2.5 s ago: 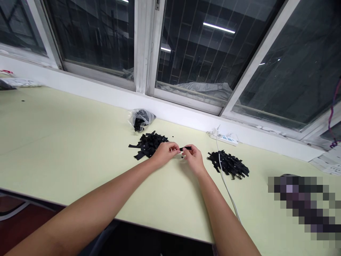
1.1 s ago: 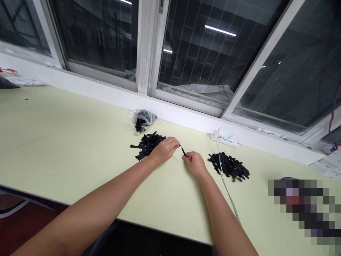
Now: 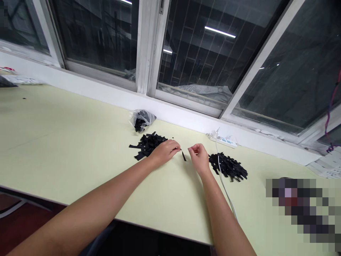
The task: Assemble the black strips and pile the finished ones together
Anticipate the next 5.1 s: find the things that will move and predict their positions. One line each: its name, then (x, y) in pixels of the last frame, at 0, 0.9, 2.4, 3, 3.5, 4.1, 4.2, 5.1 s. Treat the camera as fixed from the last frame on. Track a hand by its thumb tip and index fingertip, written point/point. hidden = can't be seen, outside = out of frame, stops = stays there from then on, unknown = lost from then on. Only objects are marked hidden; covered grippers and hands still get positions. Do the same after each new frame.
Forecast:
black fabric strip: (184, 156) (183, 159) (222, 147) (231, 154) (235, 162) hidden hidden hidden
left hand: (179, 149)/(180, 151) (178, 153)/(180, 155) (173, 153)/(176, 152) (173, 151)/(176, 150) (173, 151)/(176, 150) (173, 147)/(176, 147) (169, 142)/(172, 141) (158, 149)/(159, 150)
right hand: (189, 149)/(191, 149) (182, 151)/(184, 151) (226, 150)/(224, 148) (235, 160)/(234, 158) (233, 164)/(234, 162) (228, 156)/(230, 152) (222, 153)/(223, 149) (211, 152)/(208, 150)

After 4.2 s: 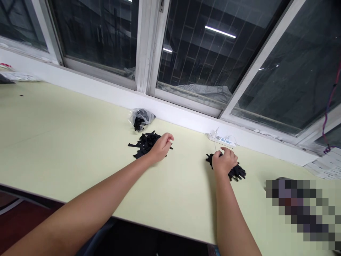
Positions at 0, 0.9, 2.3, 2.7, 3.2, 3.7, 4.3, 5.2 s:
left hand: (168, 142)/(171, 141) (157, 148)/(158, 150) (174, 154)/(181, 155) (173, 156)/(178, 158) (174, 155)/(173, 160) (173, 154)/(173, 160) (174, 148)/(176, 150) (178, 152)/(180, 151)
right hand: (220, 153)/(222, 149) (209, 152)/(207, 149) (178, 154)/(173, 155) (179, 155)/(174, 158) (179, 157)/(174, 161) (178, 156)/(172, 159) (185, 154)/(183, 154) (184, 153)/(183, 153)

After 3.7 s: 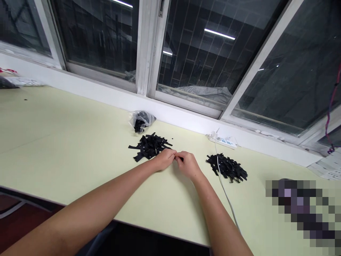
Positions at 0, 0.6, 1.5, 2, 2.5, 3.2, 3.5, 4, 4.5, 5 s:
black fabric strip: (177, 157) (182, 153) (183, 152) (177, 154) (177, 154) (179, 152) (178, 152) (174, 146) (179, 155) (179, 154)
small black buckle: hidden (180, 160) (180, 160) (180, 160) (180, 160) (180, 160) (180, 160) (181, 156) (182, 152) (182, 151)
left hand: (173, 156)/(174, 162) (175, 150)/(177, 152) (179, 154)/(180, 152) (181, 157)/(181, 158) (180, 157)/(177, 153) (179, 153)/(176, 150) (178, 150)/(174, 145) (177, 148)/(173, 144) (181, 153)/(178, 148) (182, 152)/(178, 147)
right hand: (178, 158)/(173, 161) (186, 156)/(184, 156) (185, 155)/(184, 154) (180, 157)/(178, 157) (180, 156)/(177, 156) (180, 155)/(180, 155) (181, 156)/(180, 156) (181, 161)/(179, 161) (184, 151)/(183, 152) (181, 150)/(182, 152)

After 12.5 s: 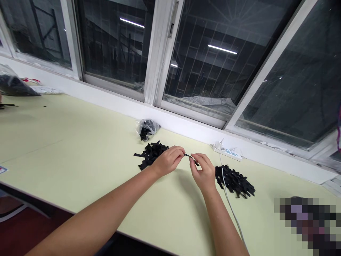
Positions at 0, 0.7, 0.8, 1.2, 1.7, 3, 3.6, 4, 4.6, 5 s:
black fabric strip: (192, 159) (192, 156) (198, 154) (237, 172) (259, 197) stops
left hand: (181, 156)/(184, 159) (182, 155)/(182, 154) (181, 155)/(181, 155) (177, 159)/(180, 161) (177, 157)/(178, 156) (183, 163)/(185, 165) (181, 159)/(186, 159) (181, 161)/(185, 163) (180, 164)/(181, 164) (180, 164)/(181, 165)
right hand: (192, 160)/(190, 155) (196, 156)/(196, 160) (204, 155)/(204, 158) (237, 169)/(241, 171) (205, 159)/(208, 160) (188, 159)/(185, 163) (190, 160)/(191, 160) (190, 160)/(191, 160) stops

